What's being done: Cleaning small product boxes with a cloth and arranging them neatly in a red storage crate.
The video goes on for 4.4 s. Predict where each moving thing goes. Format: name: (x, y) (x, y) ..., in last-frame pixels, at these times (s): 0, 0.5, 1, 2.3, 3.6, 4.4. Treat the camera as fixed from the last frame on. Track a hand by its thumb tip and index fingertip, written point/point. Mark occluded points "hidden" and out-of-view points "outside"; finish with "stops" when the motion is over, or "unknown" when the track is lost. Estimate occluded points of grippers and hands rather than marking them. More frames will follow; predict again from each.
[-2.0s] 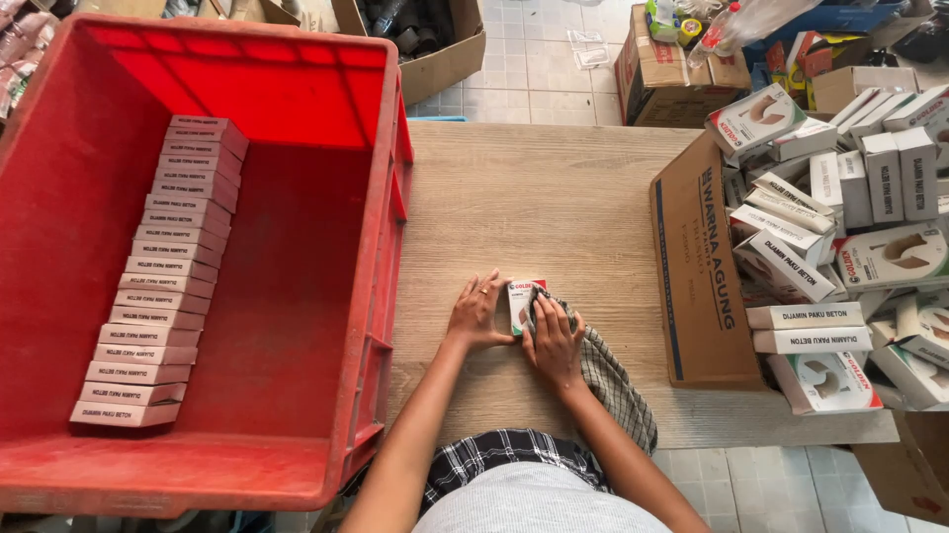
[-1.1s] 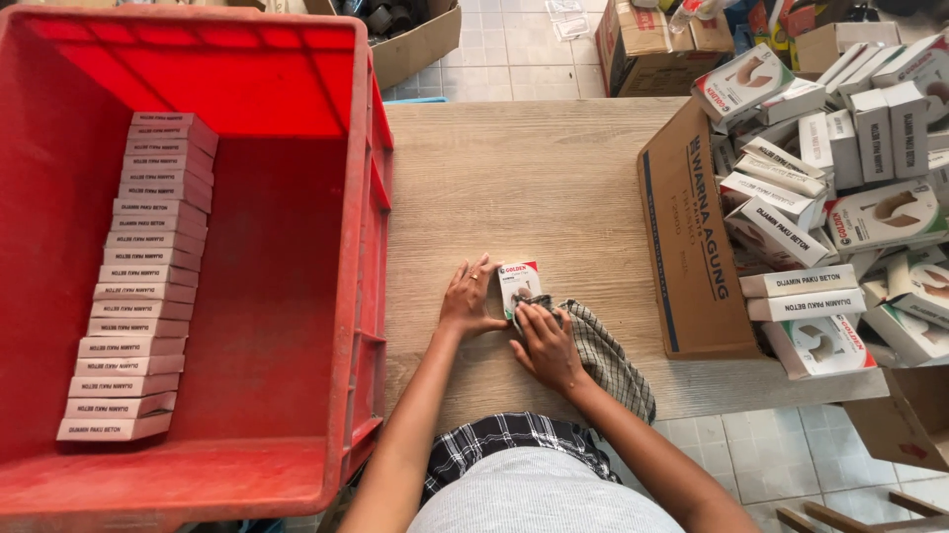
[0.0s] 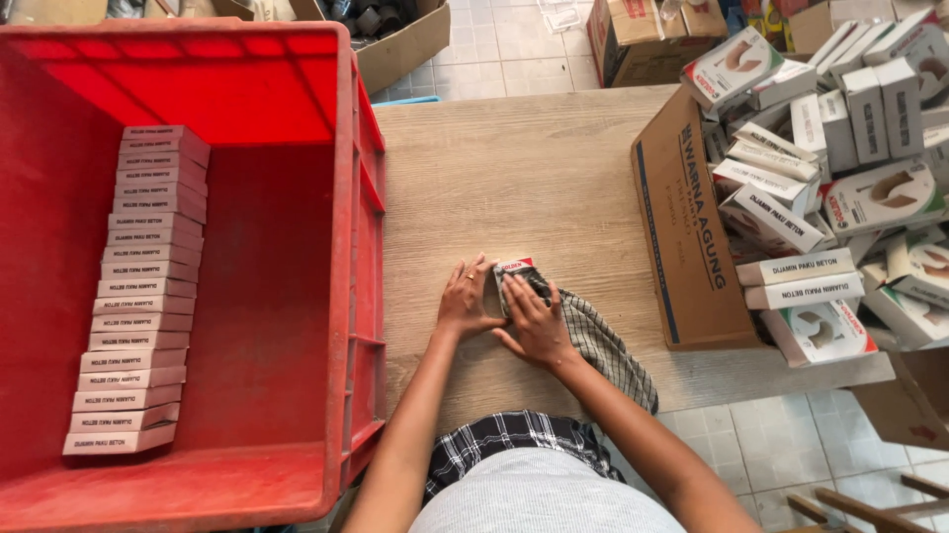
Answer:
left hand: (503, 324)/(495, 265) (505, 327)/(495, 264) (502, 327)/(494, 264) (510, 326)/(509, 258) (518, 339)/(507, 273) (522, 338)/(506, 273)
right hand: (491, 329)/(501, 285) (512, 309)/(521, 269) (522, 328)/(521, 298) (524, 325)/(509, 319) (514, 324)/(512, 296) (515, 326)/(513, 296)

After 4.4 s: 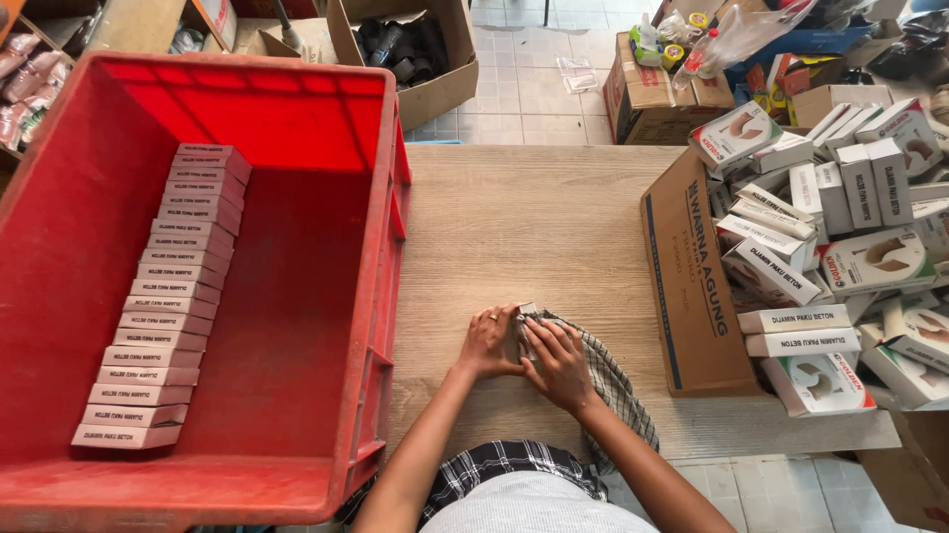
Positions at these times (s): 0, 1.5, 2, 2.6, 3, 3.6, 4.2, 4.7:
small white product box with red and green corners: (526, 321) (528, 323) (517, 333) (517, 334) (517, 333) (514, 334) (510, 318) (503, 320)
black and white checked cloth: (608, 382) (609, 390) (608, 387) (604, 380) (600, 383) (602, 378) (595, 375) (588, 380)
left hand: (527, 372)/(515, 307) (528, 370)/(520, 305) (510, 370)/(510, 298) (505, 374)/(506, 307) (506, 371)/(506, 307) (508, 373)/(505, 306) (507, 364)/(494, 300) (509, 365)/(493, 305)
right hand: (521, 358)/(522, 328) (524, 375)/(525, 341) (527, 372)/(524, 353) (511, 364)/(524, 329) (513, 390)/(524, 352) (511, 369)/(513, 331) (488, 375)/(493, 329) (480, 362)/(492, 321)

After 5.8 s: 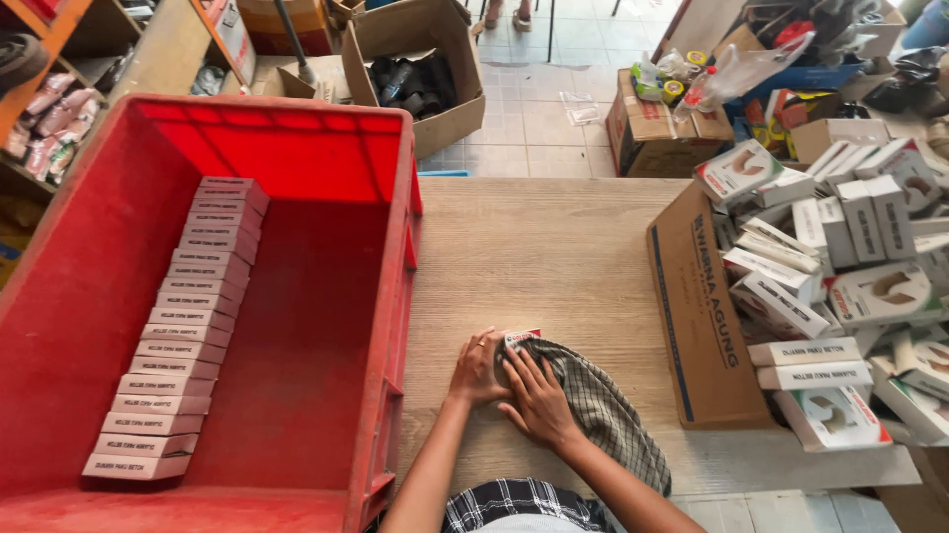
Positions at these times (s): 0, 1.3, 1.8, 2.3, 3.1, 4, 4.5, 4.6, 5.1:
small white product box with red and green corners: (517, 348) (543, 355) (536, 358) (547, 369) (538, 361) (539, 352) (527, 353) stops
black and white checked cloth: (605, 410) (617, 416) (620, 424) (594, 423) (617, 415) (621, 416) (618, 413) (616, 406) (612, 406)
left hand: (516, 392)/(504, 334) (545, 403)/(538, 338) (541, 400)/(532, 339) (544, 405)/(539, 338) (541, 395)/(527, 334) (534, 391)/(527, 334) (530, 388)/(514, 316) (521, 393)/(513, 323) (520, 390)/(517, 326)
right hand: (495, 405)/(503, 362) (540, 402)/(533, 373) (529, 349)/(532, 332) (559, 300)/(534, 336) (546, 392)/(546, 366) (536, 384)/(537, 358) (544, 387)/(535, 374) (539, 382)/(533, 360) (528, 383)/(532, 352)

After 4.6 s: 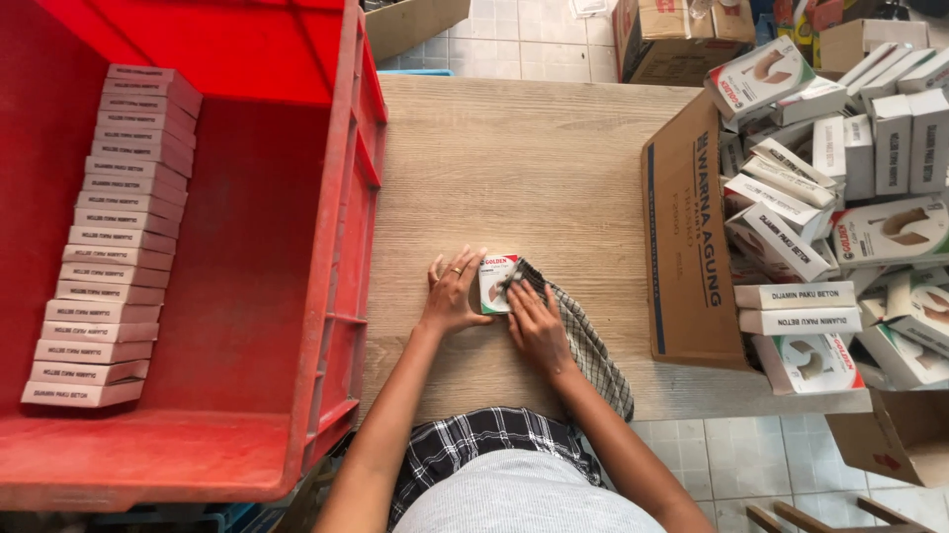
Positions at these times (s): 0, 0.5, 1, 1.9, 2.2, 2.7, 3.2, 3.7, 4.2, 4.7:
small white product box with red and green corners: (498, 283) (497, 284) (497, 285) (495, 286) (497, 286) (489, 285) (491, 284) (498, 275) (495, 269) (486, 268)
left hand: (491, 323)/(485, 250) (490, 320)/(490, 254) (486, 322)/(486, 257) (488, 324)/(488, 257) (490, 324)/(490, 256) (480, 314)/(484, 253) (489, 323)/(483, 253) (498, 300)/(498, 237) (492, 313)/(488, 243) (490, 312)/(483, 245)
right hand: (509, 314)/(505, 291) (498, 314)/(504, 282) (476, 315)/(483, 279) (494, 334)/(508, 298) (495, 327)/(508, 291) (472, 311)/(487, 270) (494, 295)/(503, 258) (496, 308)/(493, 304) (492, 307)/(492, 276) (485, 308)/(485, 275)

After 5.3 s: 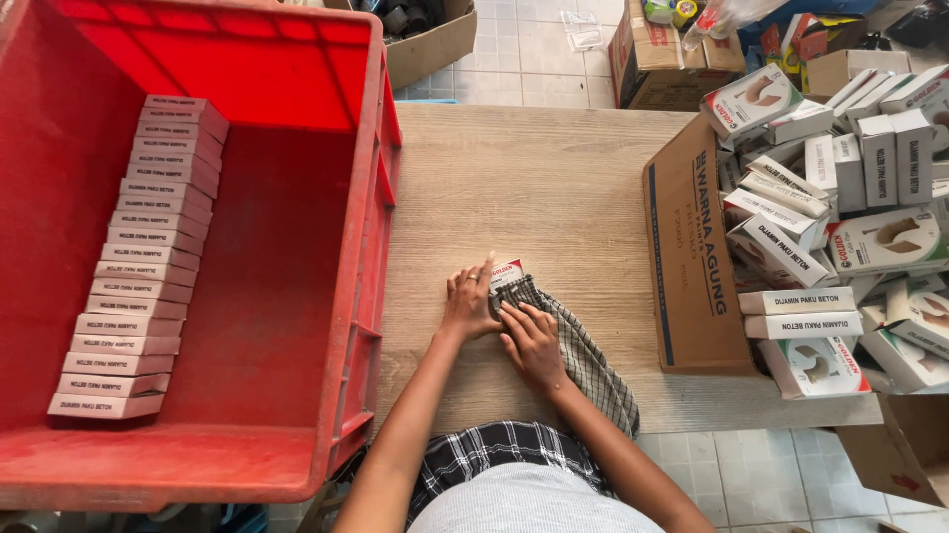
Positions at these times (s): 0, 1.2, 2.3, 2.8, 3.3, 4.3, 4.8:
black and white checked cloth: (587, 360) (581, 355) (580, 366) (606, 390) (621, 369) (656, 294) (656, 294)
left hand: (503, 325)/(492, 256) (495, 316)/(486, 258) (506, 327)/(484, 262) (510, 329)/(486, 268) (511, 326)/(483, 267) (497, 276)/(473, 255) (512, 250)/(492, 274)
right hand: (501, 334)/(498, 312) (472, 322)/(483, 280) (503, 272)/(500, 257) (514, 310)/(524, 276) (596, 253)/(617, 225) (568, 280)/(596, 261) (536, 293)/(531, 291)

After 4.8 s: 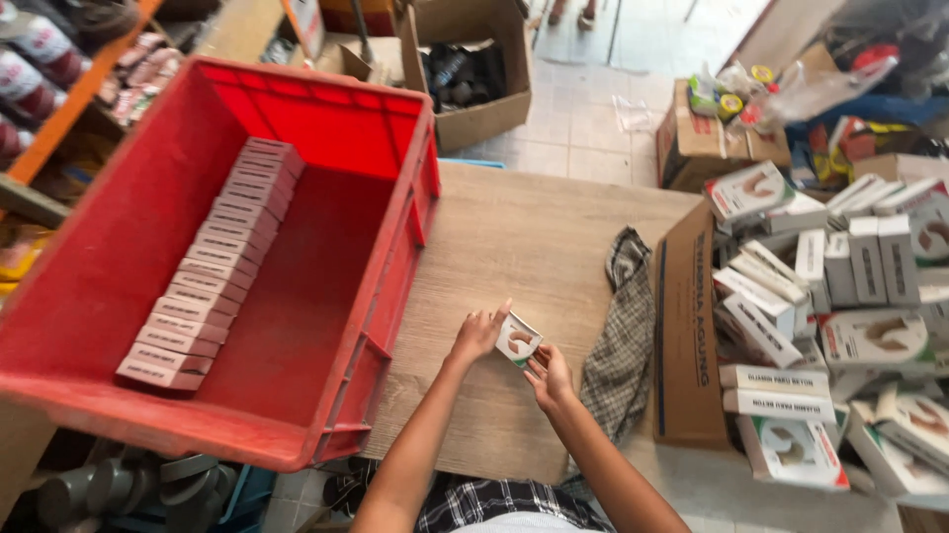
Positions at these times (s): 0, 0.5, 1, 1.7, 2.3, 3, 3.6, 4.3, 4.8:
small white product box with red and green corners: (517, 339) (412, 278) (154, 337) (140, 362) (148, 376) (139, 384) (131, 391) (136, 394) (145, 392)
left hand: (515, 298)/(500, 320) (375, 305)/(354, 267) (66, 356)/(84, 320) (71, 304)/(66, 347) (156, 342)/(123, 348) (130, 353)/(103, 354) (97, 358)/(79, 359) (135, 347)/(110, 352) (144, 343)/(126, 348)
right hand: (539, 344)/(536, 343) (469, 330)/(460, 280) (231, 359)/(226, 318) (160, 339)/(189, 358) (145, 365)/(155, 385) (133, 381)/(180, 396) (188, 374)/(197, 368) (181, 364)/(158, 359) (191, 368)/(139, 356)

